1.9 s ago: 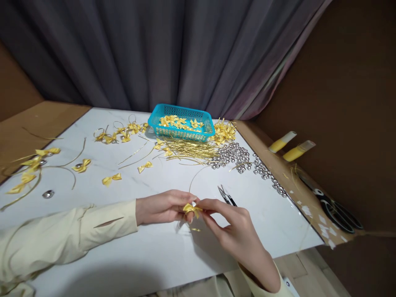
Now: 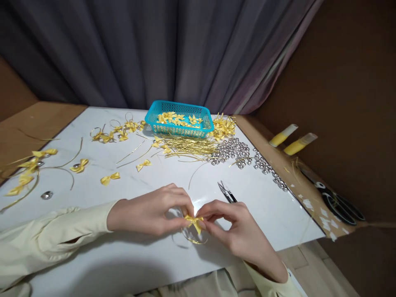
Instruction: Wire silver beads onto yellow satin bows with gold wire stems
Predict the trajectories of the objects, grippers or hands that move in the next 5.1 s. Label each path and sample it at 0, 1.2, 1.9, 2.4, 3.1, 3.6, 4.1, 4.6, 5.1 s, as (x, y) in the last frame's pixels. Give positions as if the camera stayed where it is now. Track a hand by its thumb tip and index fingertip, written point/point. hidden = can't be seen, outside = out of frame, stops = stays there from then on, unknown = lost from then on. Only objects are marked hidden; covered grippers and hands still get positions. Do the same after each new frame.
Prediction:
yellow bow with silver bead and gold wire: (194, 223) (193, 195) (196, 195) (192, 210) (198, 208) (199, 210) (200, 213) (197, 216) (198, 218)
left hand: (190, 223)/(193, 221) (182, 196)/(177, 208) (197, 198)/(190, 206) (196, 208)/(194, 208) (196, 205)/(197, 215) (196, 217)/(196, 214) (194, 218)/(192, 221) (197, 207)/(195, 218) (197, 209)/(193, 219)
right hand: (202, 220)/(197, 222) (208, 213)/(192, 201) (212, 210)/(197, 202) (215, 218)/(196, 218) (205, 216)/(200, 220) (205, 218)/(201, 225) (208, 223)/(205, 231) (204, 223)/(201, 232) (202, 219)/(203, 228)

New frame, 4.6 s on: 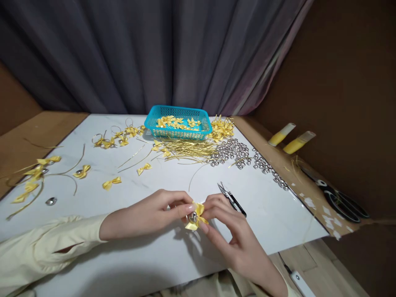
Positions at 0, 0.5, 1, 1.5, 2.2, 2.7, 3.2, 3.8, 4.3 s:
yellow bow with silver bead and gold wire: (196, 217) (197, 219) (198, 215) (230, 142) hidden hidden hidden hidden hidden
left hand: (196, 208)/(195, 219) (196, 210)/(193, 220) (198, 219)/(197, 215) (182, 181)/(185, 165) (179, 182)/(181, 178) (182, 201)/(170, 203) (179, 198)/(168, 203) (183, 209)/(169, 212) (184, 209)/(170, 211)
right hand: (203, 223)/(200, 232) (201, 220)/(202, 228) (200, 211)/(201, 219) (229, 138)/(229, 145) (265, 74)/(254, 73) (154, 164)/(145, 161) (179, 147)/(176, 153) (157, 160)/(157, 157) (153, 162)/(154, 159)

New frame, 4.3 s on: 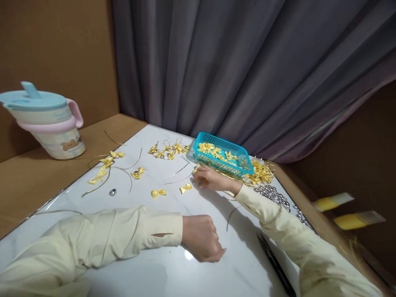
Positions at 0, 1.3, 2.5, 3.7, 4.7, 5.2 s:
short gold wire piece: (192, 179) outside (347, 233) hidden hidden hidden
left hand: (220, 251)/(204, 247) (229, 246)/(210, 250) (232, 245)/(214, 248) (229, 242)/(211, 247) stops
right hand: (195, 185)/(194, 182) outside (342, 218)/(339, 217) (336, 224)/(338, 220) (336, 225)/(339, 222) unknown

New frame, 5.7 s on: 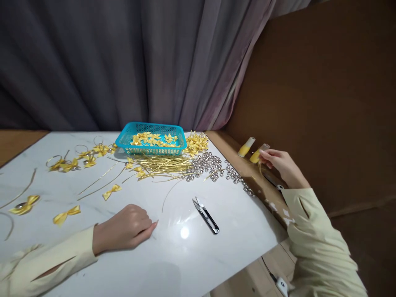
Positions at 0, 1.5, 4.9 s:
left hand: (154, 222)/(140, 236) (151, 228)/(140, 250) (89, 219)/(97, 216)
right hand: (257, 150)/(257, 159) (133, 235)/(152, 231) (103, 224)/(116, 201)

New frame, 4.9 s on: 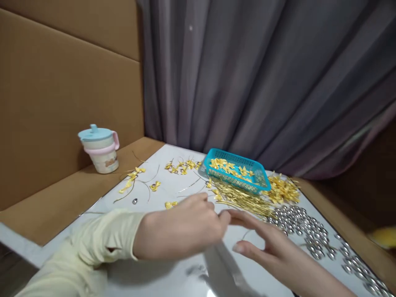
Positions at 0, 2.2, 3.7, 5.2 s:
yellow bow with gold wire loop: (132, 176) (162, 209) (164, 198) (170, 178)
plain yellow satin bow: (126, 187) (159, 216) (157, 230) (157, 230)
left hand: (207, 226)/(212, 228) (156, 218)/(162, 215) (153, 202)/(158, 205) (158, 219)/(157, 225)
right hand: (231, 242)/(221, 221) (238, 248)/(236, 254) (170, 202)/(168, 194) (166, 180)/(163, 179)

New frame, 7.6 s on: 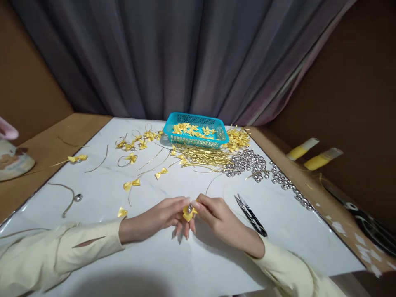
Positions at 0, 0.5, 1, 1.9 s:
left hand: (189, 197)/(193, 217) (190, 198)/(189, 213) (188, 202)/(186, 217) (186, 200)/(178, 219)
right hand: (194, 202)/(203, 217) (198, 198)/(191, 195) (195, 206)/(193, 212) (195, 211)/(190, 209)

